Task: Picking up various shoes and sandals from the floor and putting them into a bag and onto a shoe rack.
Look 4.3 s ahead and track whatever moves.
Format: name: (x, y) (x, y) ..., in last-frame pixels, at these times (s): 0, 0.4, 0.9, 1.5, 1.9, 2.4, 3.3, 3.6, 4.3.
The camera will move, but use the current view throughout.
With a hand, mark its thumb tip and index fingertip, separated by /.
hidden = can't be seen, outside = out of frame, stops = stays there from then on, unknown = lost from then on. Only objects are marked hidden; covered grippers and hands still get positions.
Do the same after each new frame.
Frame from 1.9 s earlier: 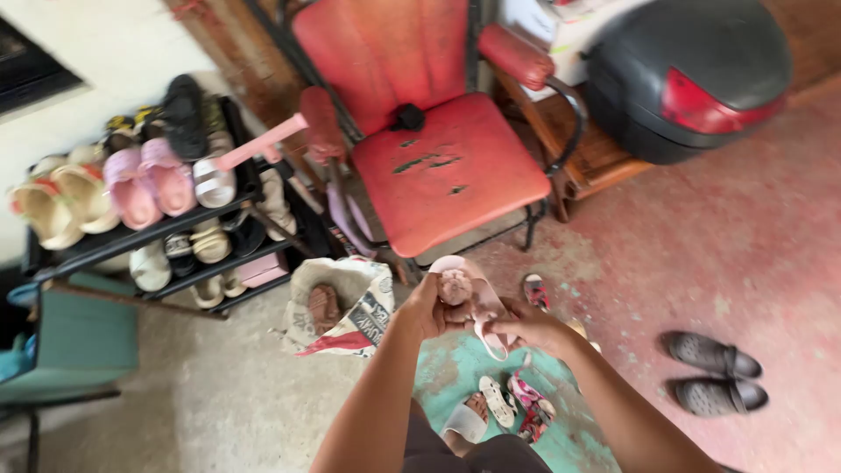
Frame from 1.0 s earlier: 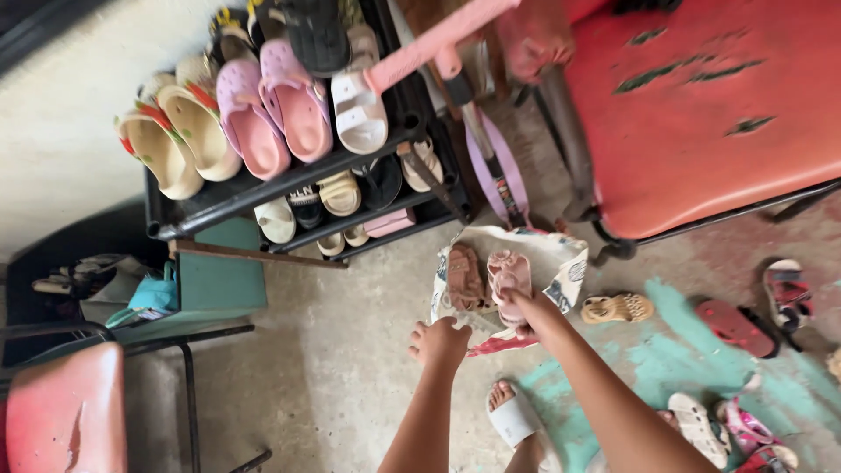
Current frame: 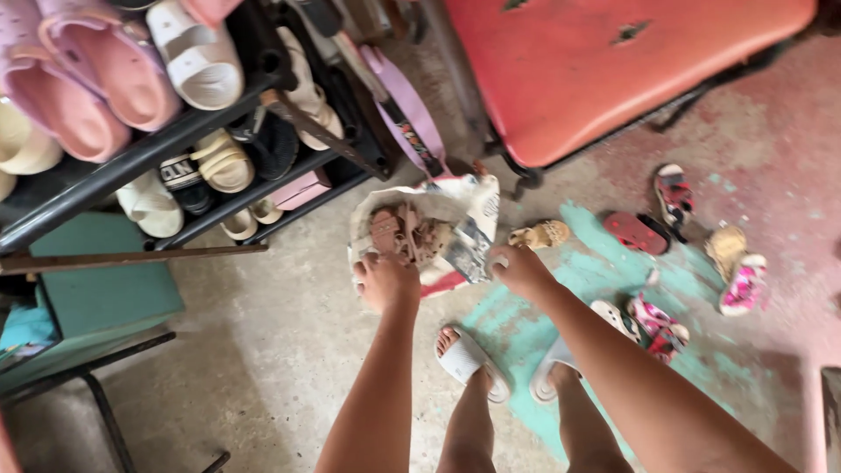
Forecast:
tan woven sandal: (539, 236) (539, 236) (539, 236) (539, 236) (523, 237) (605, 236) (743, 304) (647, 287) (582, 358)
tan woven sandal: (725, 250) (725, 250) (725, 250) (725, 250) (725, 250) (682, 254) (800, 266) (682, 263) (700, 332)
left hand: (407, 266)/(398, 263) (464, 292)/(447, 265) (544, 271)/(535, 244) (550, 249)/(539, 227) (542, 244)/(533, 230) (618, 248)/(592, 225) (679, 245)/(728, 225) (621, 226)/(608, 229) (572, 296)/(536, 274)
right hand: (494, 268)/(491, 255) (536, 290)/(536, 276) (634, 302)/(628, 294) (671, 270)/(705, 255) (684, 256)/(744, 252) (682, 263)/(679, 256) (762, 289)/(779, 211) (693, 278)/(684, 271) (736, 320)/(691, 318)

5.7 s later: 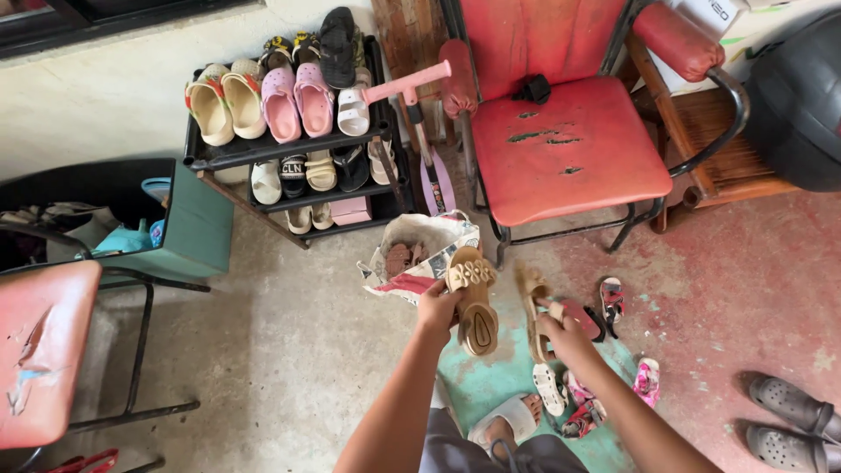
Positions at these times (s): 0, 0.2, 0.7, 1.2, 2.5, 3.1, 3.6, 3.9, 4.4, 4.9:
tan woven sandal: (473, 301) (470, 302) (428, 285) (425, 261) (404, 272) (388, 260) (383, 267) stops
tan woven sandal: (536, 313) (514, 295) (458, 276) (449, 255) (411, 271) (395, 260) (390, 268) stops
white printed sack: (418, 256) (418, 256) (418, 256) (418, 256) (408, 270) (409, 275) (409, 278) (412, 278) (395, 276) (395, 276)
left hand: (463, 291)/(462, 280) (455, 286)/(458, 274) (407, 257)/(396, 251) (410, 234)/(391, 230) (397, 301)/(393, 297) (396, 295)/(397, 292) (400, 289)/(399, 283) (404, 289)/(403, 279) (445, 296)/(439, 279) (510, 351)/(509, 336)
right hand: (541, 317)/(536, 302) (517, 305)/(515, 288) (455, 280)/(445, 275) (422, 244)/(441, 232) (395, 262)/(396, 270) (375, 258)/(386, 258) (411, 270)/(411, 271) (426, 265)/(424, 263) (499, 298)/(494, 298) (560, 392)/(554, 391)

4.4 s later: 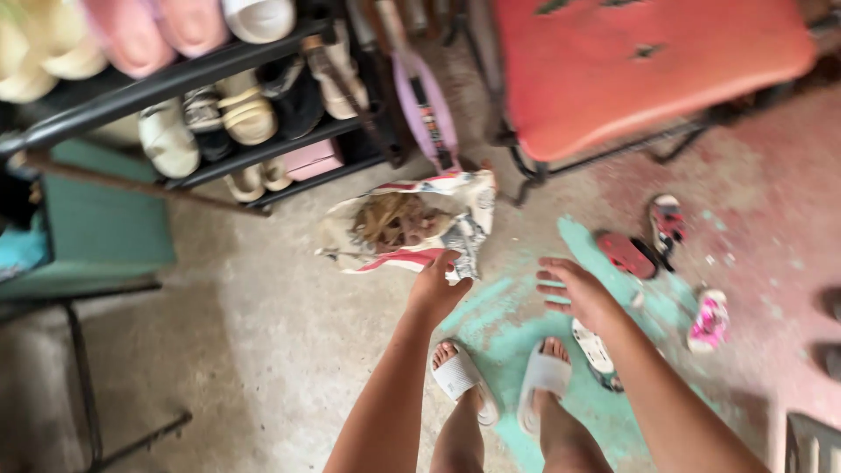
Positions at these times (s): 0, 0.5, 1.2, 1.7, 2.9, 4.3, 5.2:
navy sandal with white sole: (593, 348) (593, 348) (593, 348) (583, 341) (571, 320) (578, 242) (559, 218)
red sandal with dark straps: hidden hidden (615, 382) (612, 374) (611, 334) (627, 267) (596, 240)
red sandal with dark straps: (666, 226) (666, 226) (666, 226) (666, 226) (666, 226) (666, 226) (638, 256)
left hand: (470, 283)/(455, 254) (571, 329)/(566, 305) (579, 347)/(591, 333) (573, 334)/(578, 333) (562, 256)/(566, 253) (584, 229)/(568, 212) (593, 231)/(574, 217)
right hand: (551, 266)/(542, 263) (638, 361)/(627, 356) (596, 378)/(624, 385) (608, 371)/(620, 372) (632, 331)/(605, 336) (625, 276)/(626, 264) (634, 264)/(646, 254)

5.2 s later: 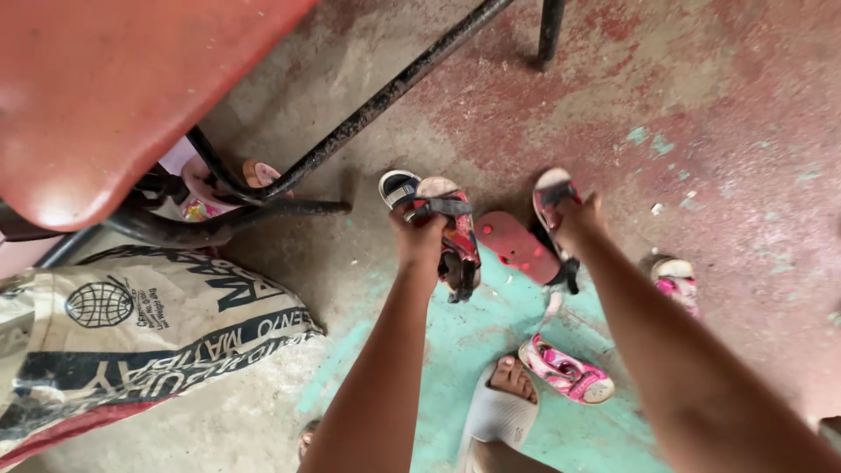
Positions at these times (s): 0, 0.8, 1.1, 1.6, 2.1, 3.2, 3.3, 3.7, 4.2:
red sandal with dark straps: (448, 234) (290, 352) outside outside outside outside (59, 382) (108, 354) (108, 354)
red sandal with dark straps: (559, 210) (577, 266) outside outside outside (26, 338) (72, 337) (167, 308) (167, 308)
white printed sack: (145, 342) (145, 342) (145, 342) (145, 342) (145, 342) (161, 277) (159, 281) (166, 286) (146, 304)
left hand: (444, 215)/(412, 200) (247, 331)/(273, 312) outside/(59, 425) outside outside (45, 472)/(57, 454) outside/(49, 459) (39, 462)/(53, 450) outside
right hand: (553, 227)/(569, 203) (650, 277)/(564, 263) (200, 463)/(189, 435) outside outside (20, 368)/outside (64, 359)/outside (166, 274)/(140, 287) (115, 372)/(70, 335)

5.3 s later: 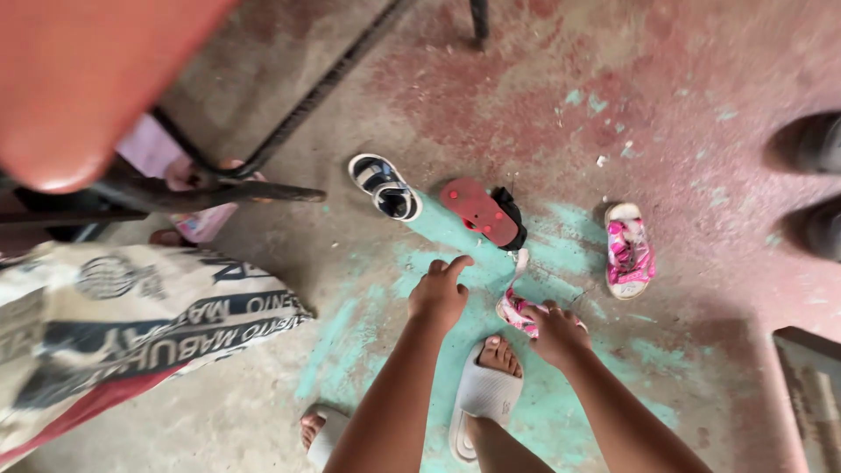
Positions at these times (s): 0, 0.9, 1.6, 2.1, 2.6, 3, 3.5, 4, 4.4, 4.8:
bright pink patterned sandal: (532, 318) (515, 285) (434, 348) (326, 429) (282, 448) (250, 385) (246, 286) (168, 286) (154, 299) (145, 300)
bright pink patterned sandal: (628, 251) (631, 256) (472, 382) outside outside (140, 452) (157, 288) (114, 278) (130, 292) (154, 297)
white printed sack: (138, 335) (138, 335) (138, 335) (138, 335) (138, 335) (138, 335) (123, 295) (136, 296) (117, 299) (108, 309)
left hand: (459, 290)/(463, 262) (500, 280)/(527, 249) (343, 316)/(349, 309) (45, 418)/(43, 453) outside outside outside (30, 432)/(50, 424) (8, 429)/(31, 412) (20, 427)/(45, 421)
right hand: (530, 343)/(525, 310) (603, 274)/(643, 245) (509, 308)/(488, 310) outside outside outside (28, 329)/(58, 330) (20, 315)/(39, 328) (28, 332)/(70, 288) outside

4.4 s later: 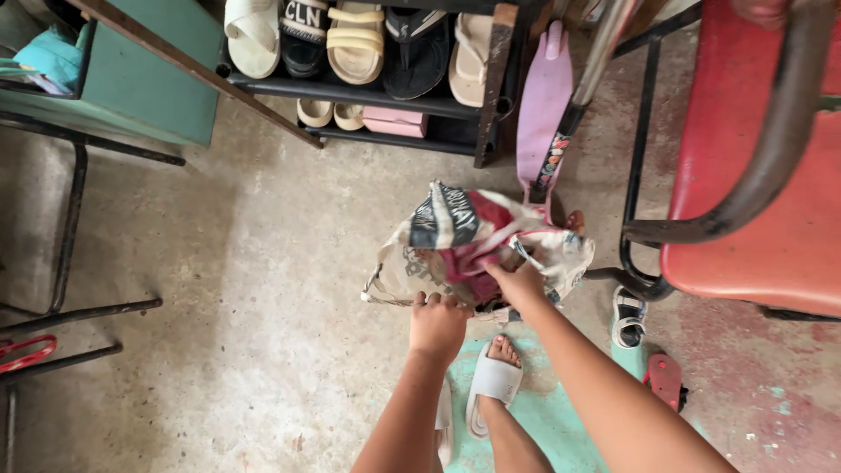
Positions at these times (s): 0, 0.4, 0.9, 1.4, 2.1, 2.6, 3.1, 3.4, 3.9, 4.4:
navy sandal with white sole: (629, 315) (629, 315) (629, 315) (629, 315) (629, 315) (609, 343) (751, 366) (772, 318) (832, 185) outside
red flip-flop: (664, 381) (664, 381) (664, 381) (664, 381) (651, 405) (668, 422) outside outside outside outside
black sock: (689, 436) (689, 436) (689, 436) (689, 436) (663, 418) (648, 450) outside outside outside outside
white printed sack: (473, 252) (471, 257) (491, 266) (484, 279) stops
left hand: (461, 316)/(466, 313) (464, 320)/(462, 322) (480, 332)/(491, 299) (580, 390)/(593, 364) (629, 378)/(634, 349) (632, 371)/(625, 361) (830, 417)/(833, 390) outside outside outside
right hand: (485, 262)/(511, 256) (598, 203)/(585, 190) (593, 278)/(588, 262) (682, 415)/(669, 398) (638, 422)/(674, 416) (649, 431)/(673, 435) outside outside outside outside

